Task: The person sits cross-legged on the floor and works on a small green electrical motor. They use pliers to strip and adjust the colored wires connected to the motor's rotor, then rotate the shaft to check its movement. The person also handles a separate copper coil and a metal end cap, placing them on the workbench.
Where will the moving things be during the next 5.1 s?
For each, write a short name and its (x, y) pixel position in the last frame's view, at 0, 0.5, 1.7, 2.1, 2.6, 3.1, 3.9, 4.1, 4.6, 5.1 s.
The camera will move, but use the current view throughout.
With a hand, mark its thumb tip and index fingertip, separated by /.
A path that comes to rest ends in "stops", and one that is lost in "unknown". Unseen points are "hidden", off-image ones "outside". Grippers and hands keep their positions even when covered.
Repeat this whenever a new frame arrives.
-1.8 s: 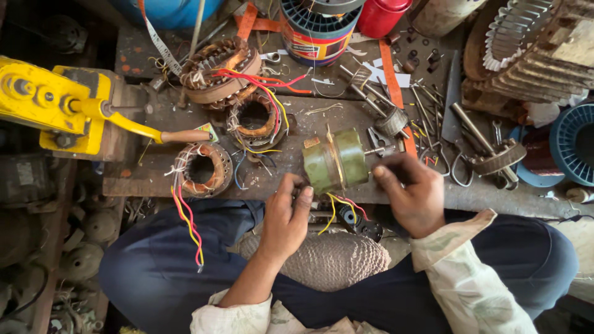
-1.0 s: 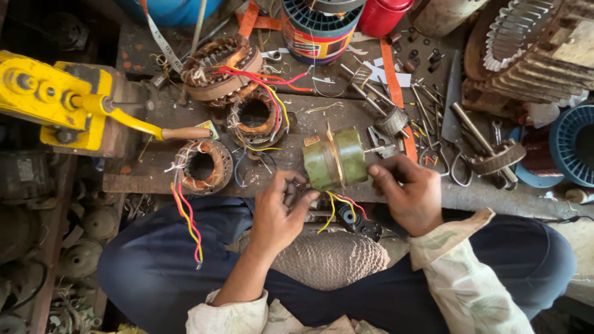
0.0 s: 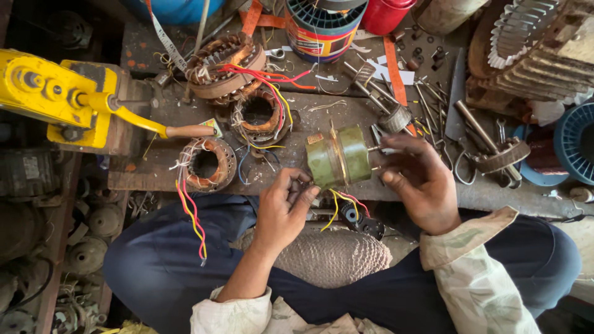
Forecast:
small green electric motor: (336, 159) (336, 159) (336, 159) (336, 159) (336, 159) (353, 164) (336, 163) (336, 165) (328, 162) (328, 165)
green metal end cap: (355, 154) (355, 154) (355, 154) (355, 154) (355, 154) (364, 161) (352, 157) (345, 163) (334, 158) (334, 165)
left hand: (316, 187)/(305, 181) (314, 187)/(305, 182) (317, 196)/(329, 203) (430, 231)/(427, 228) (386, 175)/(384, 156) (383, 193)/(342, 130) (357, 201)/(323, 142) (333, 218)/(317, 145) (338, 193)/(308, 133) (340, 186)/(300, 132)
right hand: (386, 168)/(385, 170) (377, 169)/(378, 171) (408, 179)/(389, 180) (379, 216)/(367, 223) (460, 87)/(447, 98) (437, 64)/(445, 45) (353, 214)/(372, 125) (334, 201)/(351, 129) (324, 198)/(342, 115) (312, 187)/(344, 126)

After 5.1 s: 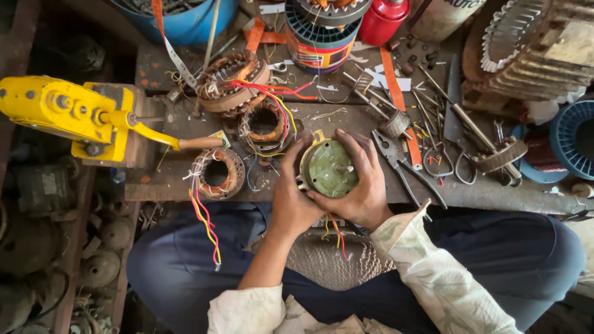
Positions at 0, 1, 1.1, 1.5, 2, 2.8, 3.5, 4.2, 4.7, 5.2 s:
small green electric motor: (327, 170) (343, 199) (343, 197) (337, 187) (335, 181) (346, 187) (346, 185) (357, 198) (364, 214) (357, 212)
green metal end cap: (332, 169) (355, 203) (353, 198) (342, 170) (340, 163) (352, 173) (351, 170) (370, 190) (374, 220) (366, 213)
metal pliers: (396, 159) (396, 159) (396, 159) (396, 158) (435, 194) (437, 186) (435, 148) (368, 139) stops
left hand: (339, 189)/(297, 139) (324, 214)/(331, 169) (315, 203)/(331, 167) (291, 184)/(326, 163) (290, 177)/(323, 162) (312, 182)/(330, 161) (315, 188)/(321, 159) (332, 203)/(336, 163) (340, 206)/(355, 175) (325, 196)/(342, 175)
right hand: (312, 192)/(340, 132) (342, 243)/(352, 168) (349, 247)/(357, 164) (402, 189)/(415, 163) (402, 234)/(408, 208) (428, 209)/(441, 197) (422, 182)/(432, 167) (365, 227)/(365, 158) (357, 251)/(373, 186) (346, 237)/(366, 177)

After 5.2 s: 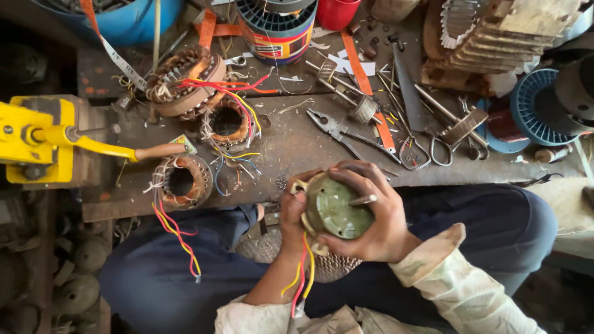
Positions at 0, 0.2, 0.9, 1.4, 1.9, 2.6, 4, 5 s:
small green electric motor: (333, 208) (323, 200) (310, 186) (300, 178) (329, 171) (303, 171) (298, 176) (298, 171)
green metal end cap: (342, 208) (330, 202) (322, 187) (306, 178) (330, 156) (302, 170) (297, 179) (297, 171)
metal pliers: (339, 133) (339, 133) (339, 133) (339, 133) (342, 131) (345, 174) (342, 178) (353, 135)
left hand: (299, 196)/(315, 172) (288, 184)/(307, 158) (272, 173)/(301, 155) (284, 214)/(270, 206) (345, 143)/(322, 128) (302, 156)/(279, 137) (291, 167)/(274, 149) (291, 156)/(267, 147)
right hand: (322, 235)/(333, 172) (310, 231)/(322, 163) (303, 211)/(318, 152) (285, 194)/(302, 145) (353, 171)/(367, 135) (349, 203)/(348, 161) (349, 235)/(352, 164) (362, 179)/(370, 127)

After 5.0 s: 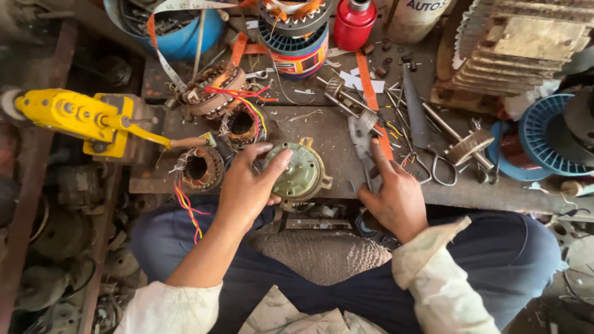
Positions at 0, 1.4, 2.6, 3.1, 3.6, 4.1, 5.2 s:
green metal end cap: (293, 171) (349, 137) (357, 145) (339, 148) (330, 140) stops
metal pliers: (363, 148) (333, 127) stops
left hand: (288, 156)/(275, 149) (298, 183)/(289, 164) (298, 175)/(302, 163) (305, 176)/(302, 168) (301, 175)/(300, 160) (300, 175)/(297, 161) (305, 173)/(302, 159)
right hand: (365, 189)/(375, 141) (350, 170)/(383, 108) (349, 172)/(381, 131) (341, 180)/(361, 137) (311, 197)/(314, 161) stops

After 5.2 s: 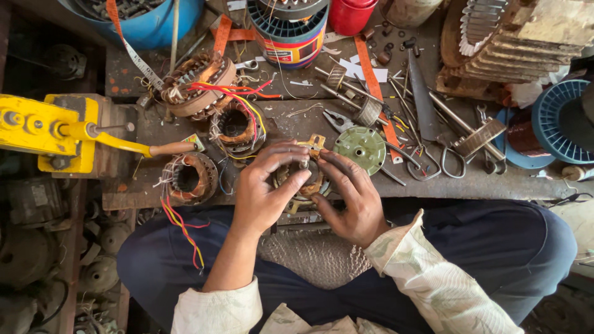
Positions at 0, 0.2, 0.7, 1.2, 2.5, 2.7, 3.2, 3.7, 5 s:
small green electric motor: (303, 173) (302, 174) (301, 174) (299, 174) (300, 176) (300, 173) (302, 176) (300, 176) (312, 182)
left hand: (308, 175)/(305, 159) (306, 174)/(304, 160) (307, 174)/(303, 159) (307, 173)/(300, 159) (303, 172)/(302, 158) (301, 172)/(299, 154) (299, 171)/(298, 155) (300, 176)/(299, 157) (318, 183)/(316, 168)
right hand: (316, 197)/(322, 161) (315, 196)/(322, 160) (315, 195)/(322, 159) (315, 195)/(322, 159) (316, 196)/(321, 159) (315, 195)/(321, 158) (312, 176)/(305, 149) (306, 176)/(302, 156) (316, 182)/(317, 165)

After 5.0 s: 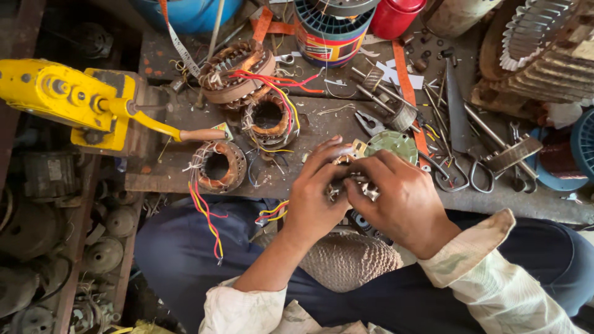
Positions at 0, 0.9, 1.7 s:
right hand: (350, 184)/(354, 167) (362, 199)/(357, 178) (358, 193)/(356, 166)

